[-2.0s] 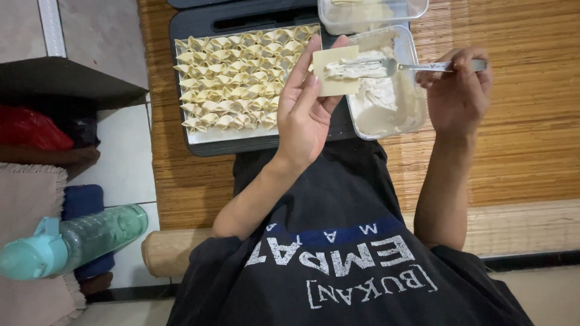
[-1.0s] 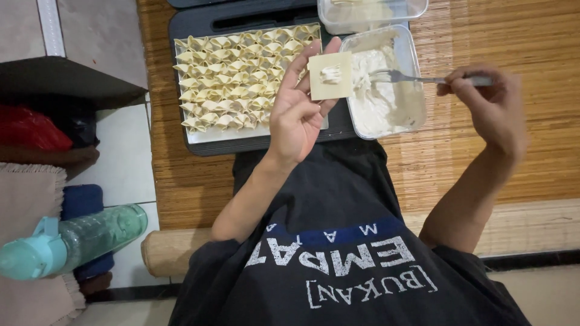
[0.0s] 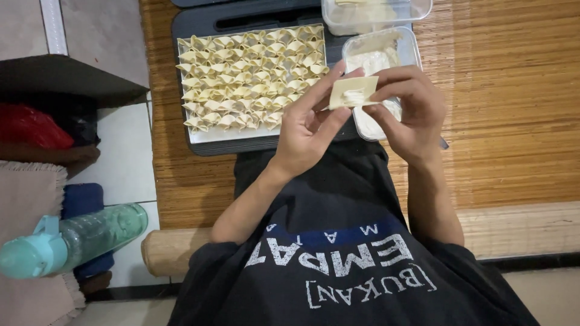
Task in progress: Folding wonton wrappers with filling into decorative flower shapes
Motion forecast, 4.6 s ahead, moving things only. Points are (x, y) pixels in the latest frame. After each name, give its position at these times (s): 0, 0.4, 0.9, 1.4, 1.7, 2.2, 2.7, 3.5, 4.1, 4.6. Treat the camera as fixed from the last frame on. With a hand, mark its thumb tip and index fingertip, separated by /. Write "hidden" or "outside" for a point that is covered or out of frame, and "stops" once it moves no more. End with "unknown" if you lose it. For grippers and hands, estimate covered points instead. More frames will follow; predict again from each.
left hand: (349, 114)/(343, 65) (352, 109)/(334, 64) (352, 103)/(330, 60) (351, 103)/(329, 63) (351, 103)/(329, 65) (348, 102)/(332, 73) (361, 113)/(346, 83) (347, 105)/(345, 83) (344, 104)/(343, 87) (337, 99)/(337, 77)
right hand: (361, 111)/(375, 100) (358, 110)/(376, 94) (355, 97)/(371, 93) (356, 100)/(374, 93) (354, 101)/(374, 93) (351, 96)/(373, 86) (349, 94)/(359, 84) (345, 102)/(354, 84) (341, 104)/(350, 83) (341, 103)/(349, 84)

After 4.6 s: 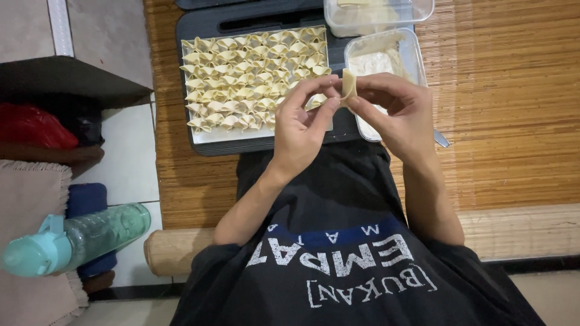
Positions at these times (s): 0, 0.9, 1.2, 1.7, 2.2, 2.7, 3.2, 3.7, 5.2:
yellow wonton wrapper with filling: (349, 87) (344, 90) (346, 89) (343, 91) (332, 92) (335, 94) (335, 93) (333, 94) (338, 100)
left hand: (338, 98)/(338, 76) (331, 89)/(331, 74) (323, 88)/(325, 73) (348, 124)/(323, 57) (344, 107)/(321, 65) (346, 109)/(324, 69) (340, 101)/(323, 68) (341, 102)/(320, 67) (337, 107)/(322, 83)
right hand: (343, 102)/(350, 83) (356, 90)/(358, 85) (364, 87)/(363, 86) (366, 94)/(363, 89) (349, 103)/(360, 70) (348, 98)/(356, 89) (345, 95)/(355, 89) (346, 97)/(354, 91) (350, 106)/(358, 99)

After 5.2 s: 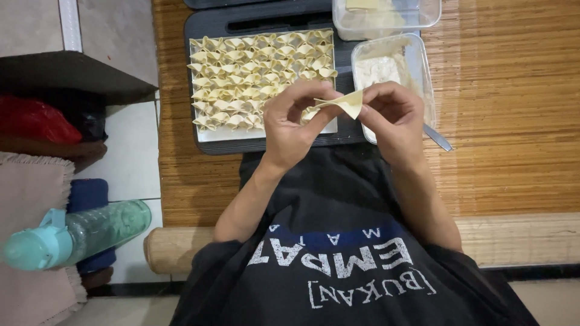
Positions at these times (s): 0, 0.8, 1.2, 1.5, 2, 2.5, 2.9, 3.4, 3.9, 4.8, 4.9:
yellow wonton wrapper with filling: (344, 103) (350, 107) (351, 113) (350, 114) (352, 117) (350, 116) (357, 106) (339, 100) (336, 104) (346, 110) (346, 111)
left hand: (344, 110)/(330, 85) (348, 109)/(344, 99) (346, 112)/(345, 107) (345, 113)/(345, 108) (346, 115)/(347, 111) (344, 113)/(347, 108) (341, 114)/(348, 84) (339, 107)/(335, 91) (340, 107)/(329, 97) (329, 108)/(334, 95) (331, 107)/(336, 84)
right hand: (355, 109)/(364, 103) (353, 115)/(359, 105) (349, 120)/(355, 113) (348, 119)/(354, 111) (347, 118)/(354, 110) (347, 119)/(353, 112) (359, 103)/(360, 99) (350, 120)/(358, 109) (353, 106)/(355, 111) (360, 117)/(362, 97) (360, 119)/(362, 96)

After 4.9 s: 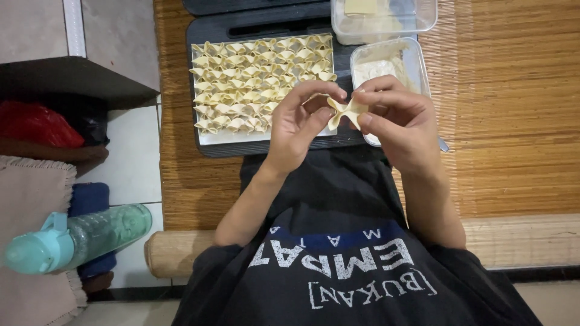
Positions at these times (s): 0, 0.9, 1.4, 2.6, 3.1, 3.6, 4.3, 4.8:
yellow wonton wrapper with filling: (345, 111) (345, 113) (340, 108) (349, 124) (347, 123) (349, 122) (354, 122) (351, 131)
left hand: (331, 108)/(335, 85) (330, 112)/(341, 103) (324, 109)/(332, 98) (342, 121)/(344, 109) (344, 120)/(341, 107) (346, 120)/(342, 109) (342, 127)/(338, 106) (347, 127)/(347, 118)
right hand: (359, 120)/(361, 97) (361, 122)/(364, 85) (353, 112)/(360, 105) (344, 122)/(362, 108) (348, 116)/(375, 92) (353, 115)/(379, 87) (349, 122)/(360, 114) (350, 126)/(354, 123)

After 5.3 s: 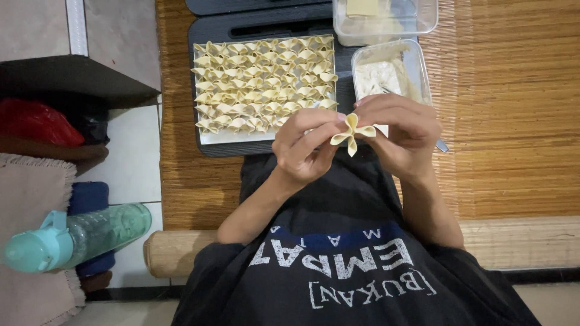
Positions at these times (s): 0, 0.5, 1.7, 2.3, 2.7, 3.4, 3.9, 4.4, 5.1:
yellow wonton wrapper with filling: (353, 133) (354, 114) (340, 119) (355, 121) (340, 120) (308, 116) (312, 116) (317, 117) (298, 120)
left hand: (345, 129)/(346, 123) (345, 124)/(344, 109) (335, 119)/(337, 110) (346, 119)/(345, 107) (341, 118)/(343, 111) (313, 131)/(315, 112) (321, 124)/(319, 116) (318, 123)/(317, 117) (250, 109)/(243, 99)
right hand: (353, 127)/(354, 124) (348, 120)/(358, 112) (349, 125)/(362, 107) (348, 118)/(355, 112) (349, 109)/(349, 112) (351, 113)/(344, 112) (350, 114)/(342, 117) (348, 115)/(343, 116) (340, 114)/(342, 112)

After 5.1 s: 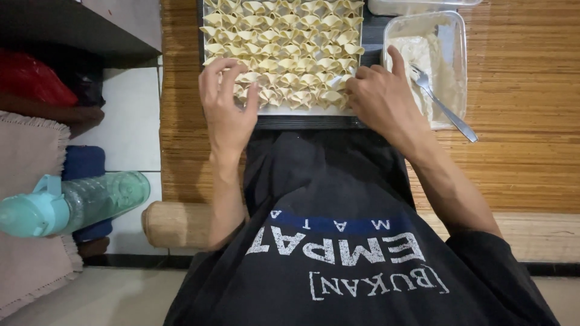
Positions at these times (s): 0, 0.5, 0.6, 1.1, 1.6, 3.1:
white tray of folded wontons: (283, 56) (283, 56) (283, 56) (283, 56) (279, 61) (252, 63)
left hand: (257, 82)/(249, 70) (240, 81)/(233, 67) (228, 78)/(221, 64) (200, 78)/(204, 68) (200, 88)/(203, 65) (182, 94)/(181, 73)
right hand: (354, 93)/(356, 91) (353, 94)/(352, 87) (355, 96)/(354, 84) (350, 142)/(353, 130) (344, 124)/(348, 116) (328, 120)/(333, 122)

